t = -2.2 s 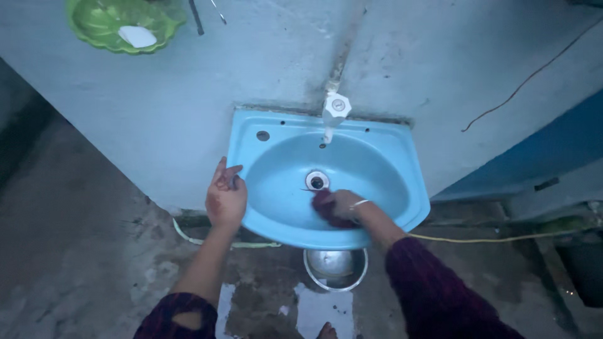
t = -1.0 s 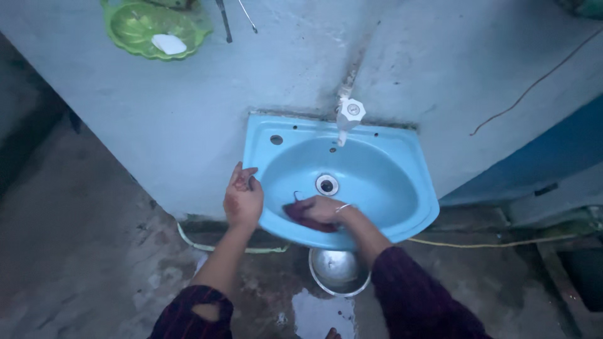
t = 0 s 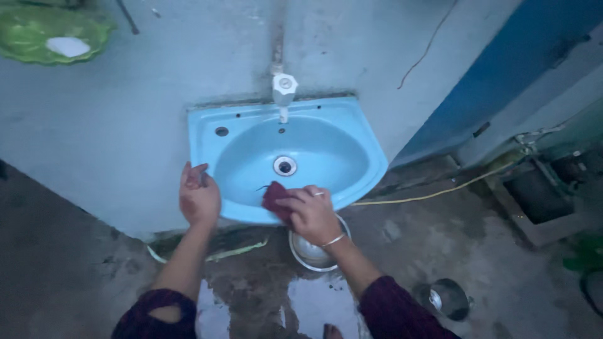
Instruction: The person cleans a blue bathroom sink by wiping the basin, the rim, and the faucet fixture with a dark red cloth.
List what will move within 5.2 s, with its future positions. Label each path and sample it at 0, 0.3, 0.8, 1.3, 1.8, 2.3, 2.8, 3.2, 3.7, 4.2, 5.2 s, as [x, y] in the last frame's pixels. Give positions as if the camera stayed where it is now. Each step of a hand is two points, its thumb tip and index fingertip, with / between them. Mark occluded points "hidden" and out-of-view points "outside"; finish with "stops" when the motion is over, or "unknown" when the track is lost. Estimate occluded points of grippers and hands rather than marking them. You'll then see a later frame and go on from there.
dark red cloth: [280, 202] [353, 173] [369, 167] [358, 155] [335, 113] [342, 122] [365, 157] [345, 189] [328, 198] [368, 182] [370, 192]
left hand: [205, 176]/[206, 167] [211, 183]/[211, 172] [330, 179]/[329, 167] [346, 167]/[332, 148] [352, 167]/[340, 148] [348, 165]/[336, 153] [298, 186]/[285, 166] [241, 211]/[222, 185] [239, 215]/[228, 191] [217, 226]/[223, 207] [197, 227]/[220, 220]
right hand: [294, 214]/[280, 201] [368, 181]/[355, 168] [376, 175]/[381, 155] [354, 156]/[362, 135] [329, 110]/[342, 107] [337, 121]/[347, 115] [359, 156]/[373, 152] [333, 185]/[368, 190] [323, 187]/[351, 203] [359, 181]/[389, 181] [354, 191]/[392, 192]

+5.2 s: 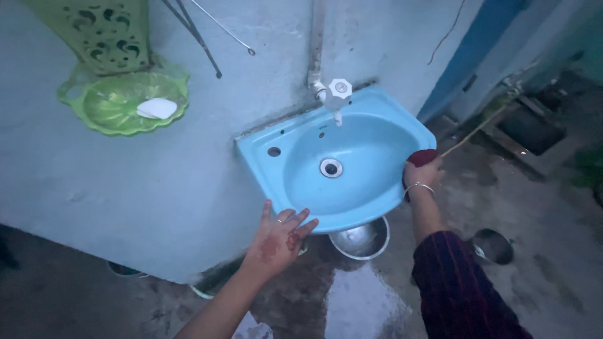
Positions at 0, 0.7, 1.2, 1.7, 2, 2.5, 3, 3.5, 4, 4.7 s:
dark red cloth: [420, 161] [377, 210] [336, 220] [390, 206] [413, 183] [416, 167] [408, 192] [342, 219] [364, 213] [421, 169]
left hand: [297, 235]/[315, 222] [287, 237]/[299, 211] [278, 214]/[294, 201] [275, 212]/[276, 197] [279, 206]/[279, 188] [276, 195]/[276, 186] [280, 181]/[282, 186] [286, 204]/[285, 187] [288, 203]/[287, 184] [275, 208]/[276, 185]
right hand: [406, 164]/[441, 155] [362, 205]/[409, 214] [325, 210]/[364, 240] [376, 204]/[404, 211] [401, 183]/[420, 183] [404, 168]/[424, 167] [393, 190]/[424, 192] [327, 209]/[362, 234] [348, 205]/[380, 225] [405, 170]/[423, 171]

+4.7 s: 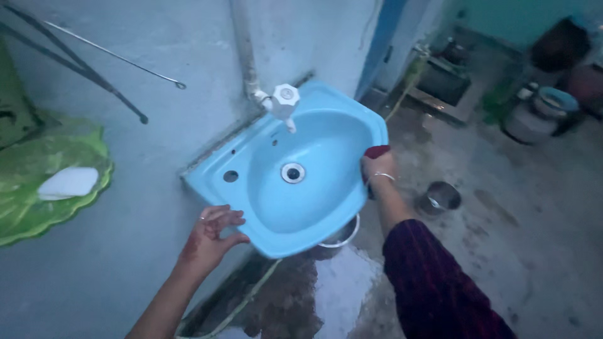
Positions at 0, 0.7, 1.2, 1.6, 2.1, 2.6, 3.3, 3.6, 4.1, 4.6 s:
dark red cloth: [376, 154] [374, 162] [348, 214] [309, 264] [258, 235] [251, 248] [215, 200] [218, 201] [270, 249] [290, 241]
left hand: [246, 240]/[239, 215] [246, 242]/[243, 223] [252, 227]/[252, 215] [233, 241]/[238, 226] [183, 229]/[196, 226] [196, 241]/[207, 250] [119, 267]/[126, 260] [121, 265]/[129, 256] [157, 219]/[148, 208] [218, 172]/[198, 152]
right hand: [362, 160]/[378, 156] [360, 167]/[382, 157] [334, 203]/[353, 200] [344, 242]/[321, 237] [284, 209]/[267, 208] [250, 282]/[250, 234] [206, 219]/[188, 189] [214, 220]/[193, 186] [269, 271]/[253, 236] [278, 252]/[277, 218]

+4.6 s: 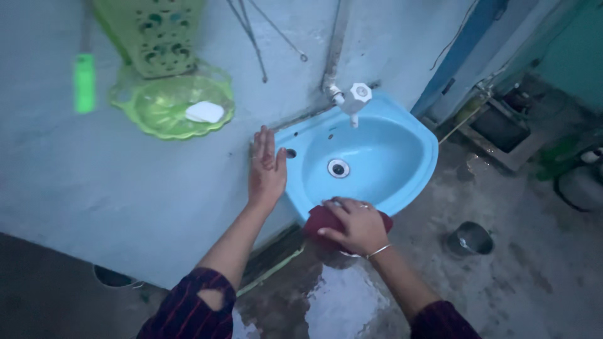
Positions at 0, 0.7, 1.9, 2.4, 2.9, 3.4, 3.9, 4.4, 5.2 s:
dark red cloth: [334, 226] [335, 219] [396, 194] [414, 153] [399, 172] [414, 151] [395, 179] [317, 216] [381, 189]
left hand: [283, 151]/[271, 131] [277, 162]/[276, 148] [268, 175]/[260, 162] [287, 202]/[272, 190] [326, 209]/[311, 206] [331, 206]/[311, 205] [331, 208]/[307, 209] [308, 242]/[287, 237] [368, 189]/[350, 192]
right hand: [322, 233]/[326, 203] [330, 241]/[325, 203] [392, 197]/[382, 191] [411, 155]/[401, 151] [397, 179]/[378, 176] [419, 163]/[397, 152] [398, 199]/[382, 177] [302, 234]/[305, 206] [386, 208]/[361, 189]

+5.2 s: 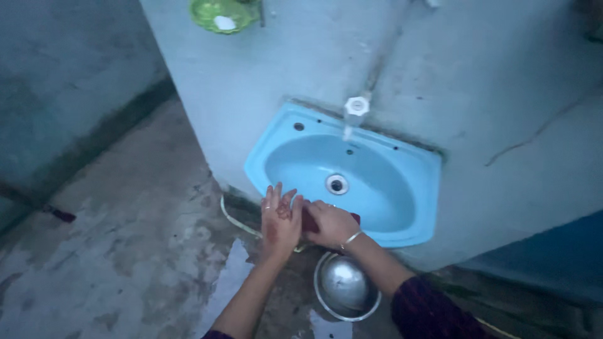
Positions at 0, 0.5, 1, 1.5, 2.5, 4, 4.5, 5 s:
dark red cloth: [320, 219] [417, 227] [410, 170] [384, 153] [308, 134] [296, 129] [330, 143] [370, 179]
left hand: [300, 199]/[292, 192] [358, 207]/[347, 205] [351, 213]/[335, 205] [281, 176]/[264, 163] [272, 177]/[249, 154] [270, 176]/[243, 152] [273, 175]/[246, 151] [265, 173]/[251, 159]
right hand: [304, 234]/[305, 202] [411, 232]/[398, 220] [398, 191]/[395, 160] [378, 171]/[362, 151] [313, 150]/[298, 129] [282, 130]/[278, 115] [333, 153]/[312, 132] [370, 173]/[367, 149]

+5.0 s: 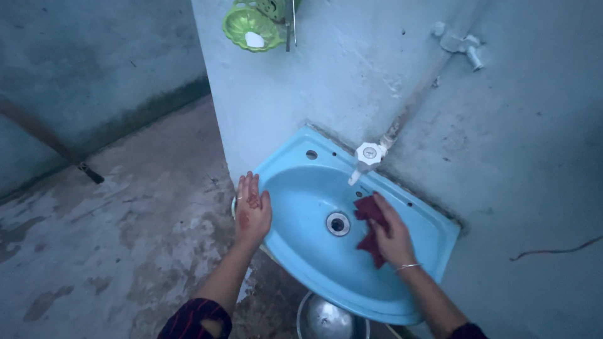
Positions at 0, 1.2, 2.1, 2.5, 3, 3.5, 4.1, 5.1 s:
dark red cloth: [372, 229] [295, 157] [265, 203] [315, 264] [411, 267] [366, 293] [289, 220] [356, 266]
left hand: [265, 194]/[255, 176] [246, 170]/[237, 158] [240, 178]/[248, 175] [291, 221]/[282, 204] [315, 271]/[307, 258] [298, 250]/[276, 225] [273, 219]/[254, 194] [275, 220]/[254, 195]
right hand: [374, 223]/[377, 196] [288, 161]/[290, 142] [257, 213]/[256, 193] [315, 272]/[305, 260] [425, 247]/[403, 230] [343, 294]/[352, 265] [275, 207]/[282, 199] [367, 276]/[345, 269]

